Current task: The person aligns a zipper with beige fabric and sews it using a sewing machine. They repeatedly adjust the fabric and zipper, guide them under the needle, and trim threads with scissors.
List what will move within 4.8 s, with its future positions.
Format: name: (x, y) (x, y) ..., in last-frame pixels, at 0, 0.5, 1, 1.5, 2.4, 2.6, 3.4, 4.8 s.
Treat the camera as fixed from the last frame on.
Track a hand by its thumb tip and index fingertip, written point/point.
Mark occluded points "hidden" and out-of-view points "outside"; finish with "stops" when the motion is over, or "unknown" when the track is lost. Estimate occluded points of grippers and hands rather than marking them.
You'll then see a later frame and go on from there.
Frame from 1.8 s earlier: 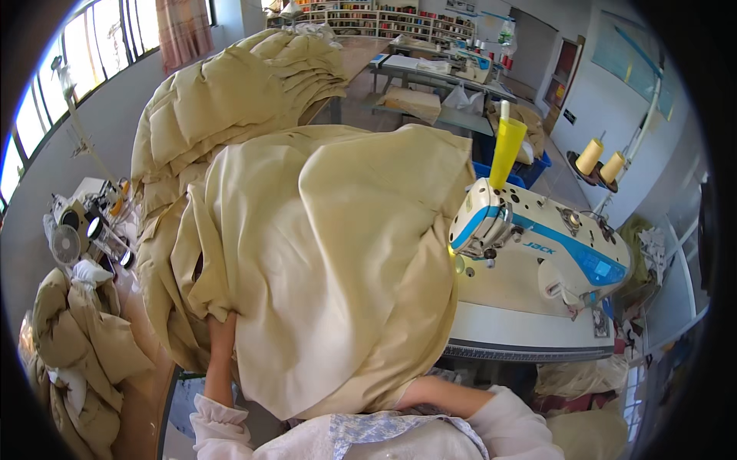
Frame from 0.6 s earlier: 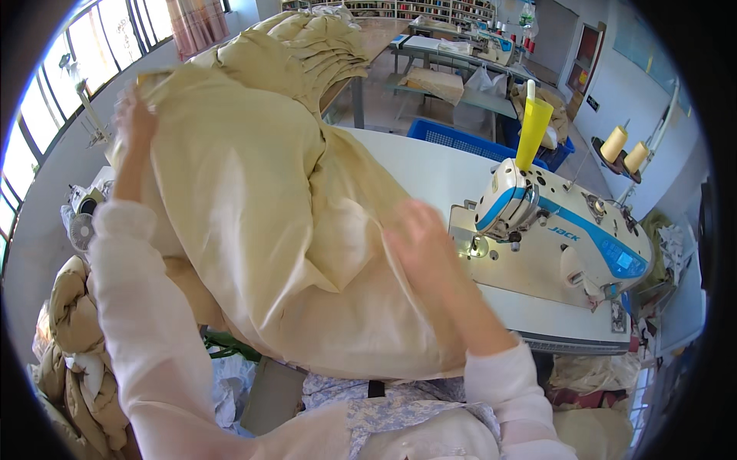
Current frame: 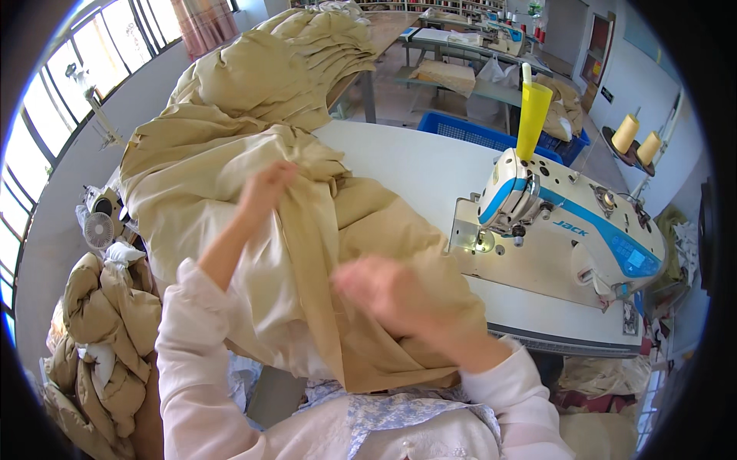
beige padded jacket: (305, 247) (302, 255) (323, 228) (343, 246) (367, 251) (367, 258) (364, 247) (392, 237)
left hand: (289, 172)/(292, 170) (210, 236)/(209, 184) (393, 20)/(401, 11) (466, 221)/(469, 204) (458, 229)/(478, 206) (384, 306)/(415, 284) (412, 291)/(439, 272) (430, 319)/(451, 307)
right hand: (342, 294)/(336, 267) (357, 174)/(357, 158) (338, 301)/(330, 283) (447, 324)/(443, 293) (456, 360)/(441, 342) (444, 391)/(423, 377) (425, 379)/(418, 359) (595, 398)/(585, 397)

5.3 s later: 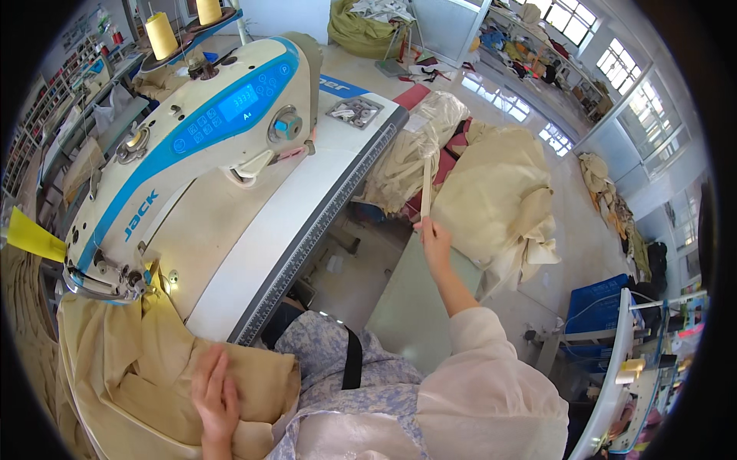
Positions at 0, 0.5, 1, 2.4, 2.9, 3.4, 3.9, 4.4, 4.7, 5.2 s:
bunch of beige zipper strips: (427, 190) (386, 265) (357, 290) (314, 270) (304, 288) (304, 289) (303, 291) (304, 291) (299, 307) (396, 204)
clear plastic bag of zippers: (415, 149) (415, 149) (415, 149) (415, 149) (416, 155) (424, 171) (425, 170) (423, 168) (422, 176) (422, 176)
dark red fabric bundle: (449, 155) (449, 155) (449, 155) (450, 158) (451, 159) (461, 176) stops
left hand: (227, 381)/(225, 356) (355, 306)/(365, 305) (337, 316)/(345, 316) (275, 294)/(281, 290) (279, 304)/(283, 296) (281, 301)/(284, 295) (282, 289)/(286, 285) (280, 291)/(284, 285) (273, 294)/(279, 291) (221, 299)/(238, 284)
right hand: (424, 219)/(415, 228) (348, 343)/(351, 343) (367, 281)/(363, 271) (428, 205)/(431, 190) (441, 193)/(439, 190) (457, 219)/(456, 217) (412, 204)/(412, 208) (388, 228)/(390, 208) (313, 326)/(301, 295) (473, 146)/(460, 153)

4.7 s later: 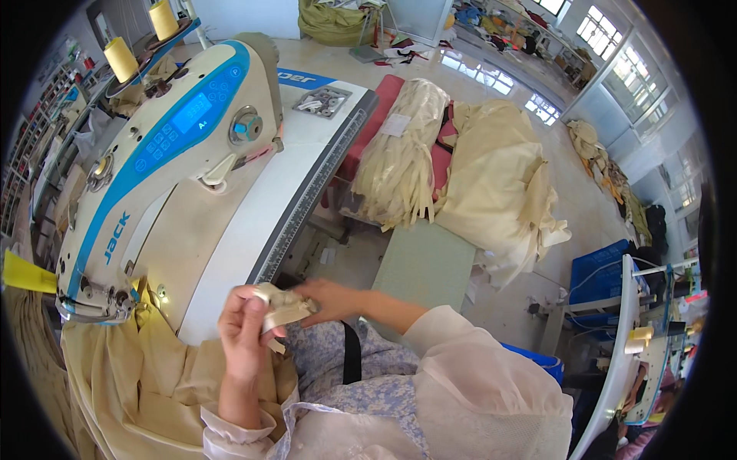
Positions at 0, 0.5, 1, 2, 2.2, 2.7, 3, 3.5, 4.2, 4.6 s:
beige zipper: hidden hidden hidden (147, 456) (166, 441) (183, 417) (203, 427) (201, 435) (208, 445) (212, 449)
bunch of beige zipper strips: (286, 307) (372, 192) (414, 174) hidden hidden hidden hidden hidden hidden hidden
left hand: (253, 297)/(259, 294) (204, 308)/(219, 291) (248, 338)/(265, 325) (80, 417)/(77, 391) (96, 411)/(102, 388) (125, 423)/(135, 382) (145, 397)/(157, 383) (124, 399)/(152, 391) (137, 408)/(150, 399) (140, 407)/(157, 400)
right hand: (305, 323)/(291, 294) (445, 122)/(433, 131) (417, 133)/(419, 132) outside (153, 435)/(168, 449) (179, 421)/(178, 415) (239, 441)/(239, 432) (242, 415)/(240, 396) (139, 398)/(133, 392) (139, 393)/(134, 393)

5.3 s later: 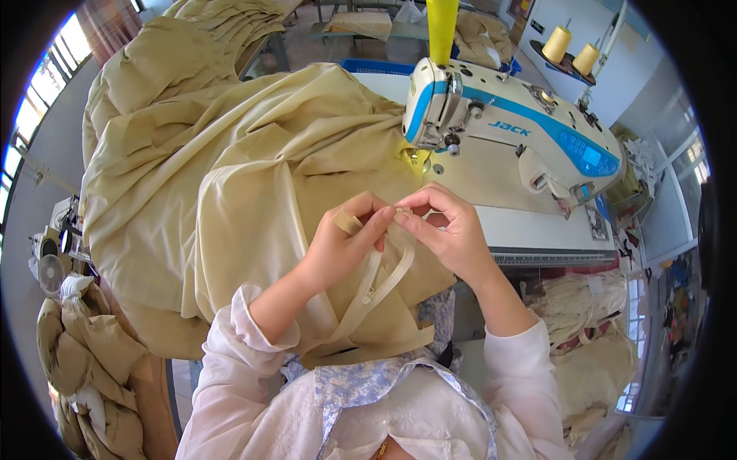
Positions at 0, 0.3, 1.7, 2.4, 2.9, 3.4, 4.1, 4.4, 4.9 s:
beige padded jacket: (248, 195) (248, 195) (297, 187) (298, 188) (299, 186) (298, 183) (299, 192) stops
beige zipper: (368, 293) (382, 288) (386, 237) (388, 234) (388, 230) (383, 226) (382, 231) (383, 230) (387, 238)
left hand: (389, 215)/(387, 230) (374, 268)/(380, 252) (402, 211)/(421, 185) (403, 211)/(420, 185) (402, 208)/(416, 183) (397, 200)/(411, 176) (401, 199)/(411, 176) (398, 198)/(415, 173) (400, 221)/(408, 207)
right hand: (400, 219)/(401, 213) (398, 269)/(398, 260) (425, 182)/(431, 180) (426, 182)/(430, 179) (425, 180)/(427, 178) (425, 173)/(431, 181) (420, 170)/(430, 172) (422, 174)/(432, 179) (446, 242)/(432, 211)

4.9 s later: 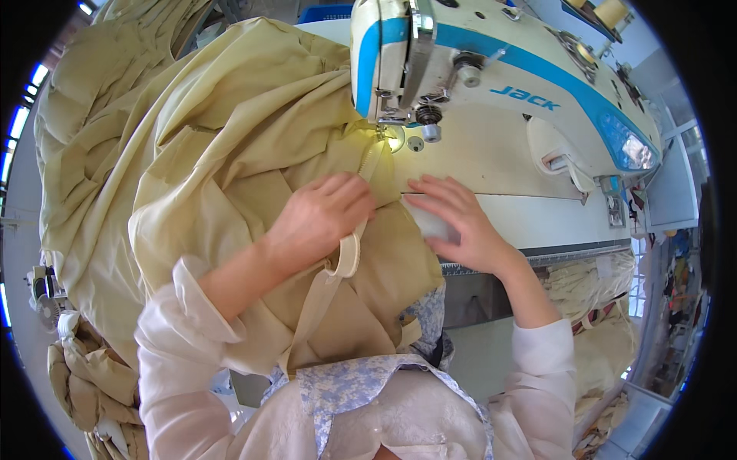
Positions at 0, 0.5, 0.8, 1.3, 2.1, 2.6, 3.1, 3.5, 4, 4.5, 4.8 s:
beige padded jacket: (242, 184) (242, 185) (243, 177) (254, 165) (240, 177) (220, 179) (247, 151) (230, 165) (242, 180) (251, 181) (255, 182)
beige zipper: (332, 276) (316, 242) (384, 245) (370, 238) (358, 231) (339, 262) (339, 262) (350, 276) (308, 258) (338, 277) (370, 277)
left hand: (365, 222)/(373, 203) (336, 149)/(344, 132) (363, 205)/(377, 175) (371, 192)/(379, 176) (351, 201)/(374, 178) (198, 183)/(175, 154) (215, 107)/(212, 84) (364, 211)/(395, 198) (290, 218)/(307, 191) (255, 199)/(290, 161) (352, 198)/(390, 163)
right hand: (430, 240)/(409, 203) (389, 233)/(373, 210) (396, 228)/(386, 204) (384, 233)/(379, 207) (388, 211)/(382, 183) (402, 283)/(365, 282) (343, 327)/(324, 316) (357, 316)/(337, 295) (315, 282)/(298, 273) (315, 301)/(313, 312) (349, 323)/(356, 318)

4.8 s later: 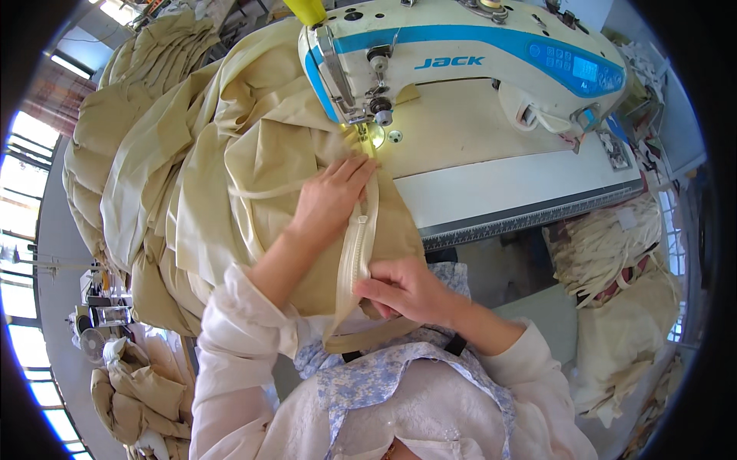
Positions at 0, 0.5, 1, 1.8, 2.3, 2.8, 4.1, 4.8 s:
beige padded jacket: (265, 190) (256, 180) (263, 173) (264, 170) (262, 173) (267, 169) (255, 166) (262, 186)
beige zipper: (358, 242) (342, 222) (362, 232) (378, 230) (344, 228) (331, 218) (363, 225) (368, 235)
left hand: (352, 195)/(375, 158) (346, 175)/(350, 154) (362, 189)/(367, 170) (369, 210)/(373, 181) (351, 189)/(354, 171) (342, 178)/(349, 156) (363, 183)/(368, 165) (316, 178)/(314, 170)
right hand: (353, 291)/(363, 290) (380, 202)/(367, 191) (386, 214)/(375, 199) (398, 194)/(390, 185) (387, 173)/(384, 160) (379, 215)/(371, 205) (386, 219)/(373, 202) (399, 218)/(392, 193)

